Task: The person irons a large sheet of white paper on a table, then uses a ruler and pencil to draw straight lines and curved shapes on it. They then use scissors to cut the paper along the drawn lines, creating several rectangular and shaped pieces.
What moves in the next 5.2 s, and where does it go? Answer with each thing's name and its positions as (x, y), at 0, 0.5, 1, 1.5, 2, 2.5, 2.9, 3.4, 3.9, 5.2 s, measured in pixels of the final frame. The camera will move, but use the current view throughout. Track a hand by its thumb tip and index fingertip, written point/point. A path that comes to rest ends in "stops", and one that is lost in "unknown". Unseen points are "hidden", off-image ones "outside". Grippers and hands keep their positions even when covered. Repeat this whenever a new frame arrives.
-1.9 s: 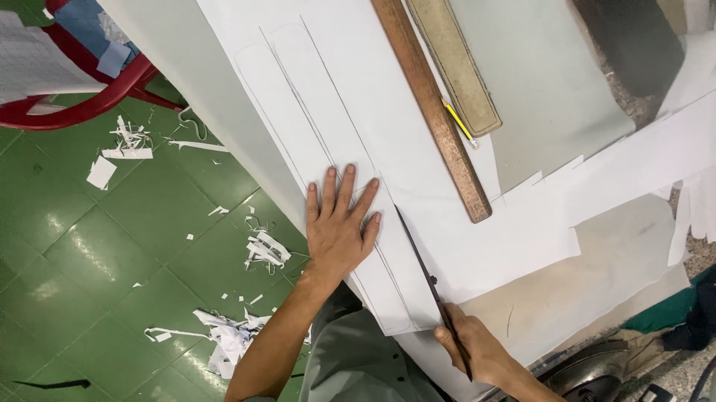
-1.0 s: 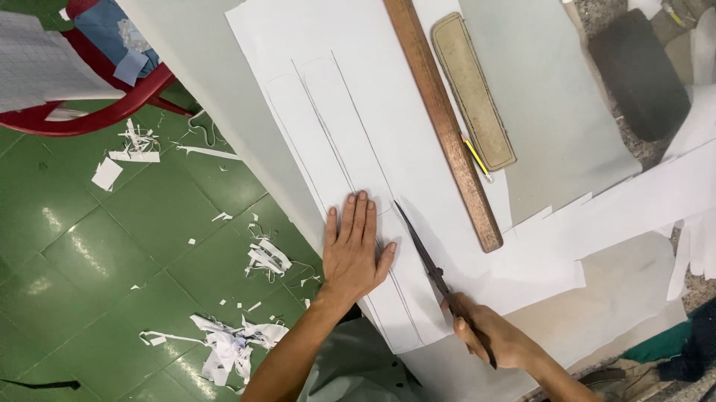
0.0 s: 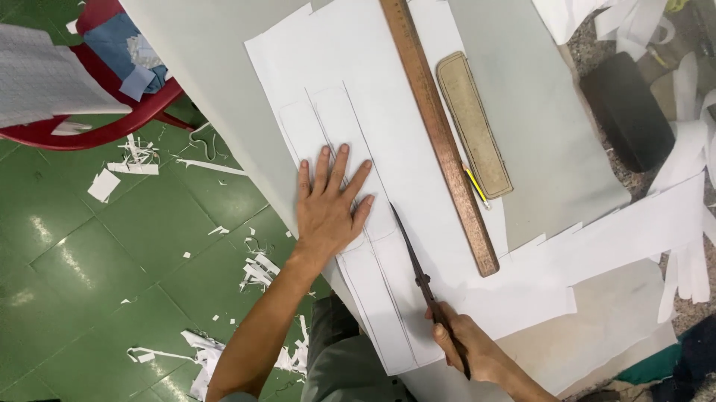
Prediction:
large dark tailor's scissors: (424, 284) (421, 278) (423, 277) (405, 241) (409, 243) (395, 216) (393, 209) (396, 208) (378, 170) (403, 214)
left hand: (371, 196)/(368, 161) (372, 195)/(369, 160) (369, 194)/(362, 156) (366, 194)/(351, 152) (367, 194)/(352, 153) (340, 128)/(339, 91) (340, 127)/(340, 91) (340, 127)/(333, 86) (339, 125)/(324, 81) (344, 127)/(323, 81)
right hand: (434, 324)/(425, 326) (428, 318)/(420, 319) (430, 313)/(419, 318) (410, 281)/(405, 281) (414, 279)/(410, 288) (403, 254)/(399, 261) (399, 246)/(398, 256) (403, 245)/(400, 255) (380, 205)/(386, 223) (381, 261)/(404, 246)

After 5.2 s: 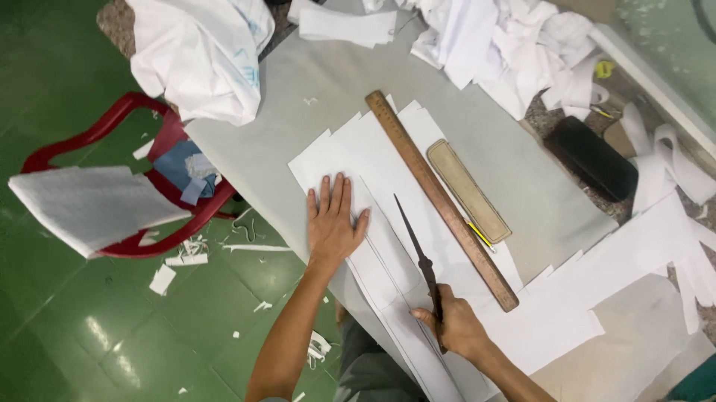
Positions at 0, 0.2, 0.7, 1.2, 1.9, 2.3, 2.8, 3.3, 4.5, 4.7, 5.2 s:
large dark tailor's scissors: (426, 268) (416, 269) (436, 274) (384, 291) (274, 217) (269, 213) (296, 197) (300, 296) (488, 397) (486, 365) (536, 202)
long wooden ruler: (441, 200) (441, 200) (441, 200) (441, 200) (441, 200) (441, 200) (441, 200) (441, 200) (441, 200) (441, 200) (421, 216)
rounded cardboard template, tan with a printed side: (469, 192) (469, 192) (469, 192) (469, 192) (469, 192) (469, 192) (469, 192) (469, 192) (469, 192) (469, 192) (452, 201)
white paper strip with drawn outlines: (396, 296) (396, 296) (396, 296) (396, 296) (396, 296) (396, 296) (396, 296) (396, 296) outside (453, 19) (453, 19)
left hand: (368, 210)/(347, 180) (366, 210)/(348, 180) (321, 267)/(339, 235) (336, 168)/(359, 151) (334, 161)/(357, 143) (333, 161)/(358, 143) (334, 162)/(358, 143) (332, 169)/(356, 147) (464, 10)/outside (440, 164)/(458, 146) (422, 236)/(437, 218)
right hand: (416, 312)/(433, 296) (401, 307)/(423, 302) (401, 300)/(434, 308) (341, 304)/(360, 312) (240, 228)/(279, 222) (239, 220)/(266, 217) (263, 202)/(252, 209) (262, 309)/(259, 305) (446, 397)/(449, 398) (445, 370)/(458, 378) (524, 237)/(537, 217)

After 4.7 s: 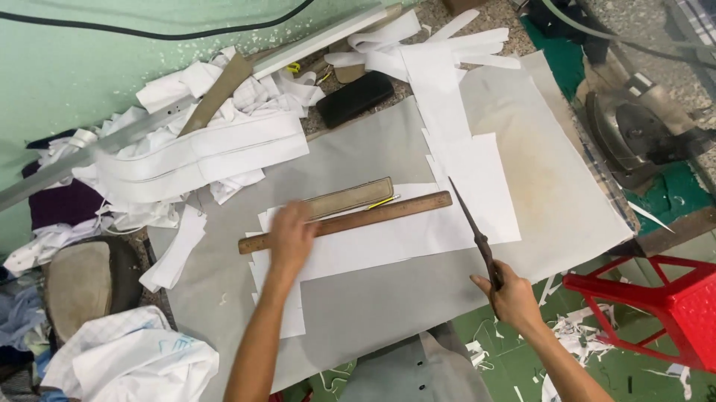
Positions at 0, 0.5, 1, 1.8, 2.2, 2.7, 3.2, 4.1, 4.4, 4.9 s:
large dark tailor's scissors: (482, 242) (370, 147) stops
long wooden ruler: (346, 222) (351, 241) (371, 267) (229, 232) stops
rounded cardboard template, tan with a printed side: (347, 198) (345, 214) (350, 235) (484, 187) (472, 235) (417, 258) (409, 263) (449, 258) stops
yellow pencil: (383, 202) (383, 202) hidden hidden hidden hidden hidden (552, 240) (533, 253) (545, 254)
left hand: (307, 219)/(298, 201) (361, 252)/(352, 234) (374, 275)/(370, 262) (230, 250)/(227, 230) (317, 290)/(298, 272) (307, 299)/(288, 281) (302, 302)/(284, 281) (485, 282)/(457, 256) (496, 285)/(473, 256) (500, 284)/(474, 256)
right hand: (474, 280)/(490, 267) (395, 166)/(382, 152) (386, 212)/(387, 208) (503, 210)/(500, 206) (491, 241)/(478, 235) (445, 265)/(434, 254) (547, 272)/(551, 245) (536, 235)/(529, 223) (519, 249)/(510, 239) (530, 244)/(523, 229)

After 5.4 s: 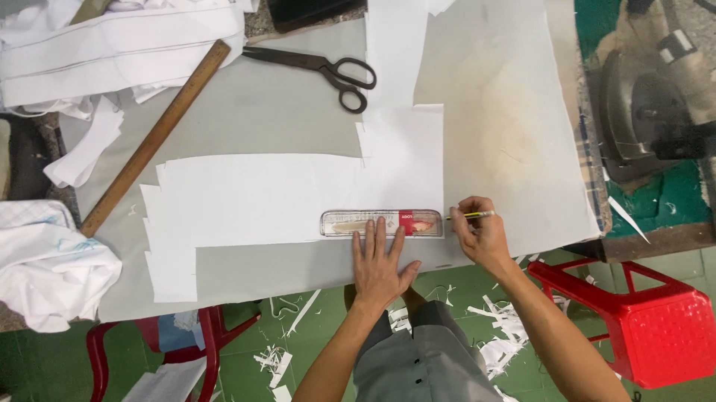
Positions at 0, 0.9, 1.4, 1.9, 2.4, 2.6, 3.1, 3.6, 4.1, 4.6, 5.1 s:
yellow pencil: (471, 216) (369, 197) (408, 231) (449, 266) (343, 253) (364, 247) (435, 183) (437, 185) stops
left hand: (420, 261)/(404, 227) (415, 258)/(401, 228) (419, 261)/(412, 231) (387, 236)/(412, 228) (362, 218)/(417, 227) (365, 216)/(417, 226) (397, 244)/(410, 229) (399, 258)/(389, 228) (399, 258)/(388, 228) (398, 257)/(383, 227) (394, 255)/(380, 225)
right hand: (454, 212)/(455, 208) (362, 202)/(362, 199) (415, 214)/(417, 213) (441, 263)/(442, 263) (331, 250)/(333, 246) (361, 248)/(363, 243) (430, 218)/(428, 196) stops

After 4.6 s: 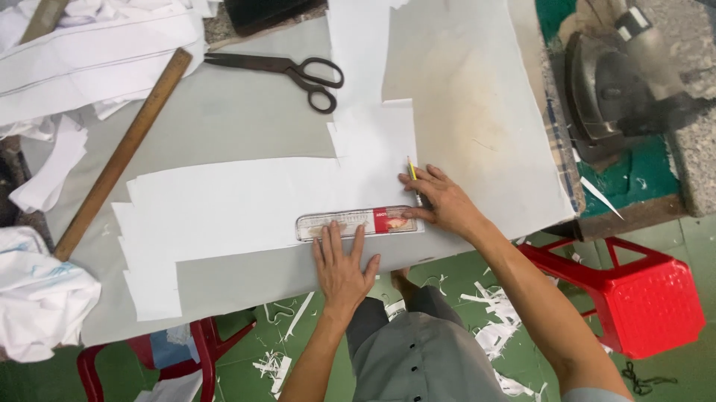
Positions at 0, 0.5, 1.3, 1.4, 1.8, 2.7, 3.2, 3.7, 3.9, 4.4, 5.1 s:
rounded cardboard template, tan with a printed side: (357, 223) (355, 223) (348, 228) (349, 229) (351, 226) (360, 222) (356, 220) (356, 194) stops
yellow pencil: (414, 179) (415, 176) (288, 225) (289, 225) (413, 204) (453, 236) (443, 234) (446, 195) (398, 174) (334, 173) (430, 222)
left hand: (378, 254)/(360, 225) (373, 253)/(357, 224) (366, 254)/(352, 230) (367, 254)/(353, 228) (353, 252)/(357, 227) (329, 229)/(362, 224) (402, 252)/(385, 218) (406, 228)/(387, 195) (406, 227)/(387, 194) (407, 224)/(392, 196) (372, 215)/(394, 197)
right hand: (401, 215)/(405, 190) (405, 213)/(407, 188) (279, 229)/(291, 224) (279, 228)/(290, 220) (397, 216)/(398, 211) (440, 237)/(441, 233) (439, 234)/(435, 230) (441, 192)/(434, 196) (396, 173)/(392, 177) (329, 176)/(331, 172) (421, 218)/(424, 218)

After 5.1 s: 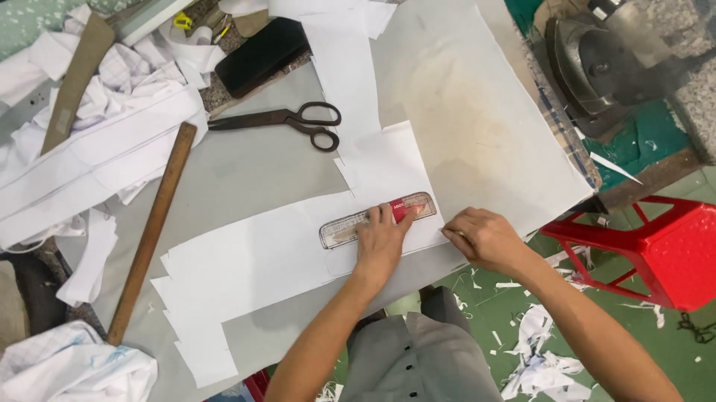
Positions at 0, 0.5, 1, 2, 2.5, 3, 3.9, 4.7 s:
yellow pencil: (454, 232) (467, 213) (480, 192) (420, 166) (420, 167) (423, 165) (309, 237) (441, 204)
left hand: (395, 236)/(413, 214) (377, 216)/(416, 211) (378, 227)/(415, 210) (406, 248)/(385, 225) (407, 248)/(384, 225) (406, 247)/(382, 224) (397, 250)/(379, 228) (363, 247)/(382, 223)
right hand: (445, 231)/(448, 230) (345, 259)/(346, 259) (469, 199)/(461, 193) (421, 201)/(417, 182) (421, 203)/(417, 181) (424, 200)/(420, 178) (302, 244)/(308, 237) (428, 211)/(427, 206)

